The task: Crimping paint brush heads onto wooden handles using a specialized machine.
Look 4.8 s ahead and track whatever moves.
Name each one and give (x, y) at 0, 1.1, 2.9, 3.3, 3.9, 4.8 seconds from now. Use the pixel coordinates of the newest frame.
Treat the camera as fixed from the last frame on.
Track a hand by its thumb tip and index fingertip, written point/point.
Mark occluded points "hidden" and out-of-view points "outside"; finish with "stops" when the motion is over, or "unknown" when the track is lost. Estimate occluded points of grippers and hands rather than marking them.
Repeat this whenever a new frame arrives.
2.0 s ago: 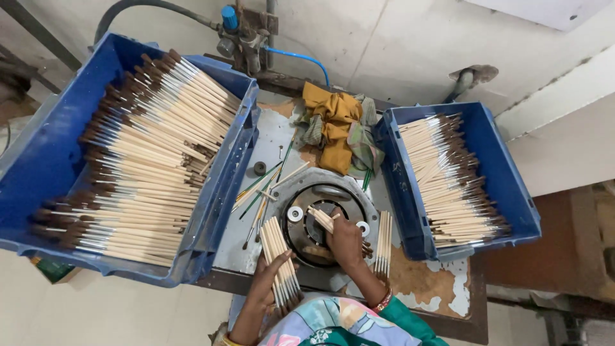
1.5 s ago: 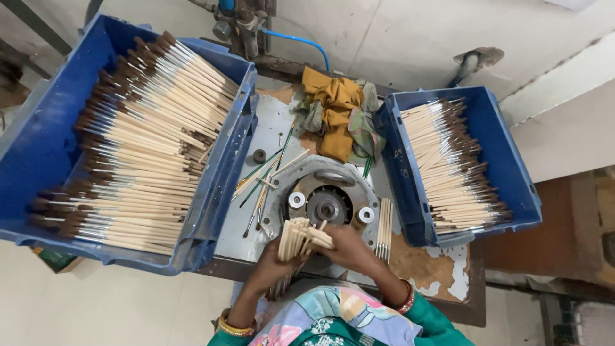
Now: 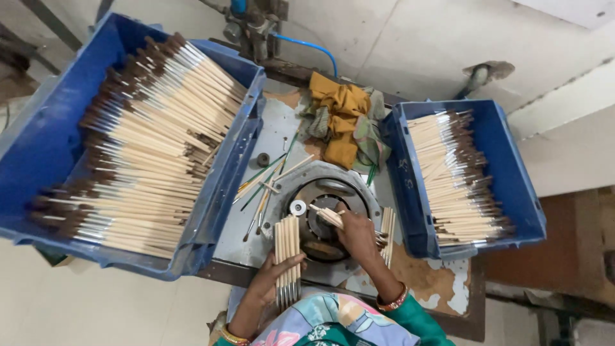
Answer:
large bundle of wooden paint brushes: (287, 261) (288, 259) (136, 121) (129, 166) (104, 105) (72, 152)
left hand: (299, 256)/(301, 250) (296, 261)/(292, 247) (167, 131)/(180, 111) (157, 171)/(159, 157) (128, 95)/(82, 57) (24, 128)/(36, 116)

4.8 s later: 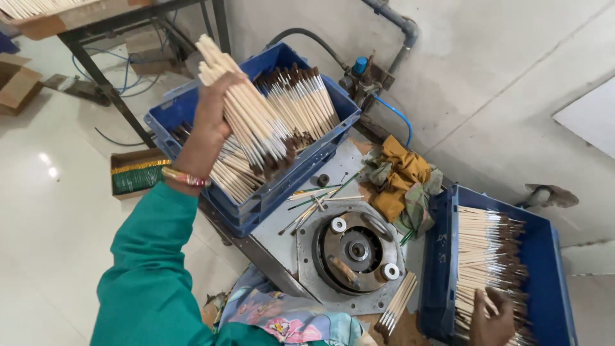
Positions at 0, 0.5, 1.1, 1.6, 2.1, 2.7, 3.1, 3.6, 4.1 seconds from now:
large bundle of wooden paint brushes: (247, 109) (310, 296) (303, 267) (301, 279) (303, 286) (301, 279) (298, 282) (310, 280) (300, 278)
small bunch of wooden paint brushes: hidden hidden (388, 257) (372, 257) (377, 258) (370, 259) (365, 262) (361, 276) (367, 264)
left hand: (241, 83)/(242, 82) (322, 278)/(326, 258) (319, 262)/(317, 246) (317, 268)/(318, 260) (321, 274)/(322, 260) (320, 256)/(319, 254) (317, 269)/(317, 259) (330, 282)/(338, 261) (318, 263)/(315, 251)
right hand: (475, 289)/(485, 289) (316, 246)/(316, 241) (404, 263)/(398, 265) (369, 259)/(372, 260) (373, 258)/(372, 255) (371, 268)/(374, 259) (364, 265)/(368, 263) (358, 281)/(359, 274) (366, 265)/(371, 261)

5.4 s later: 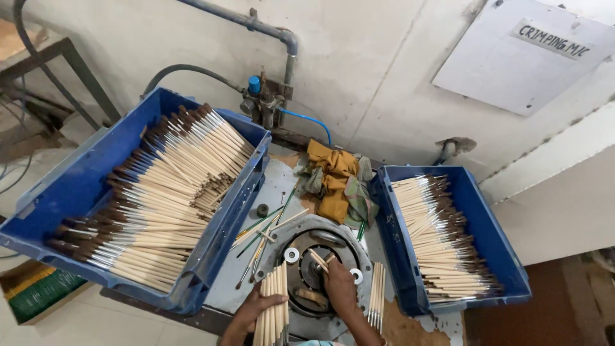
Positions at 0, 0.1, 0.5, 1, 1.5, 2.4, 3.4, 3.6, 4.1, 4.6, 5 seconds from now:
small bunch of wooden paint brushes: (326, 267) (328, 262) (349, 263) (329, 264) (321, 286) (337, 260) (327, 267) (327, 272) (327, 270) (329, 265) (352, 264)
left hand: (284, 293)/(276, 279) (286, 294)/(278, 277) (294, 292)/(280, 267) (286, 291)/(274, 270) (297, 301)/(297, 276) (290, 292)/(285, 276) (284, 291)/(279, 280) (288, 294)/(282, 275) (282, 280)/(279, 275) (284, 295)/(276, 277) (292, 295)/(282, 268)
right hand: (326, 267)/(330, 265) (328, 265)/(328, 259) (335, 267)/(335, 261) (327, 267)/(333, 263) (312, 288)/(316, 282) (328, 264)/(330, 254) (328, 268)/(328, 258) (311, 277)/(319, 266) (330, 271)/(328, 252) (328, 266)/(331, 260) (334, 267)/(338, 261)

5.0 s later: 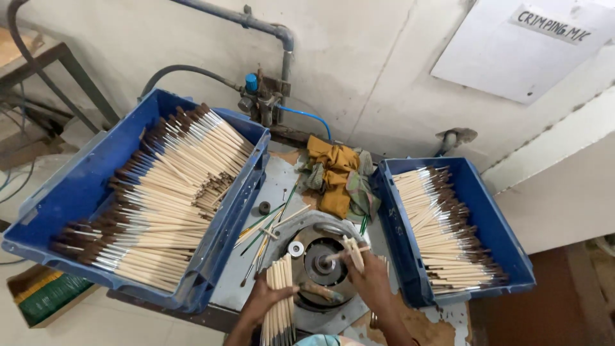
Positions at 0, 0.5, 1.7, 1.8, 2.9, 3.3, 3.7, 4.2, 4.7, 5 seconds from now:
small bunch of wooden paint brushes: (357, 258) (331, 260) (332, 264) (332, 262) (333, 260) (343, 264) (336, 265) (327, 267) (336, 264) (335, 265)
left hand: (298, 290)/(287, 265) (291, 289)/(286, 277) (295, 288)/(290, 279) (293, 290)/(288, 277) (291, 289)/(287, 278) (300, 292)/(295, 269) (290, 283)/(286, 277) (298, 290)/(291, 271) (293, 278)/(291, 276) (293, 285)/(289, 278)
right hand: (338, 262)/(342, 255) (332, 262)/(334, 253) (330, 264)/(333, 248) (331, 263)/(333, 252) (330, 262)/(334, 252) (330, 268)/(334, 262) (335, 265)/(337, 246) (312, 272)/(315, 260) (335, 263)/(335, 249) (331, 265)/(334, 247)

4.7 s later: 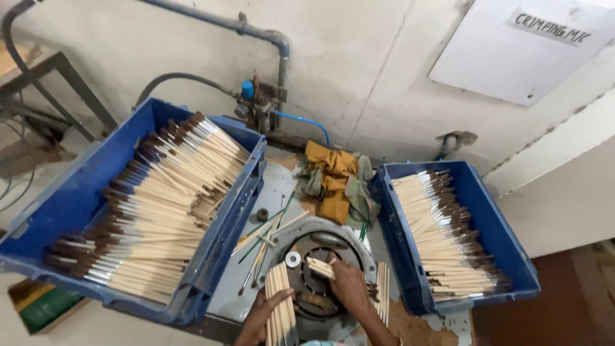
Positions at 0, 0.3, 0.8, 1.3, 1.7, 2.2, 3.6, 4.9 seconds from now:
small bunch of wooden paint brushes: (334, 274) (333, 276) (326, 295) (335, 277) (336, 270) (339, 275) stops
left hand: (290, 290)/(289, 288) (291, 298)/(287, 290) (301, 311)/(299, 288) (289, 296)/(285, 289) (293, 303)/(288, 288) (290, 298)/(283, 287) (285, 292)/(284, 292) (286, 302)/(285, 298)
right hand: (334, 273)/(333, 259) (329, 275)/(332, 256) (312, 300)/(316, 287) (331, 272)/(334, 260) (326, 272)/(330, 263) (335, 279)/(333, 255) (328, 274)/(332, 255) (329, 276)/(332, 256)

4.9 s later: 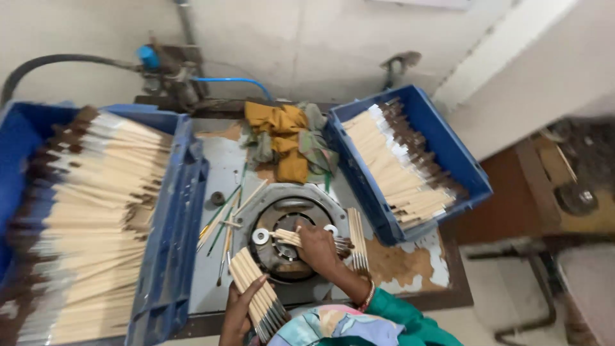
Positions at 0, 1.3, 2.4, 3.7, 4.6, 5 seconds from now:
small bunch of wooden paint brushes: (309, 242) (412, 198) hidden hidden hidden hidden
small bunch of wooden paint brushes: hidden hidden (302, 229) (302, 232) (305, 241) (303, 237)
right hand: (299, 242)/(297, 222) (391, 203)/(384, 189) (299, 235)/(301, 233) (301, 236)/(304, 232) stops

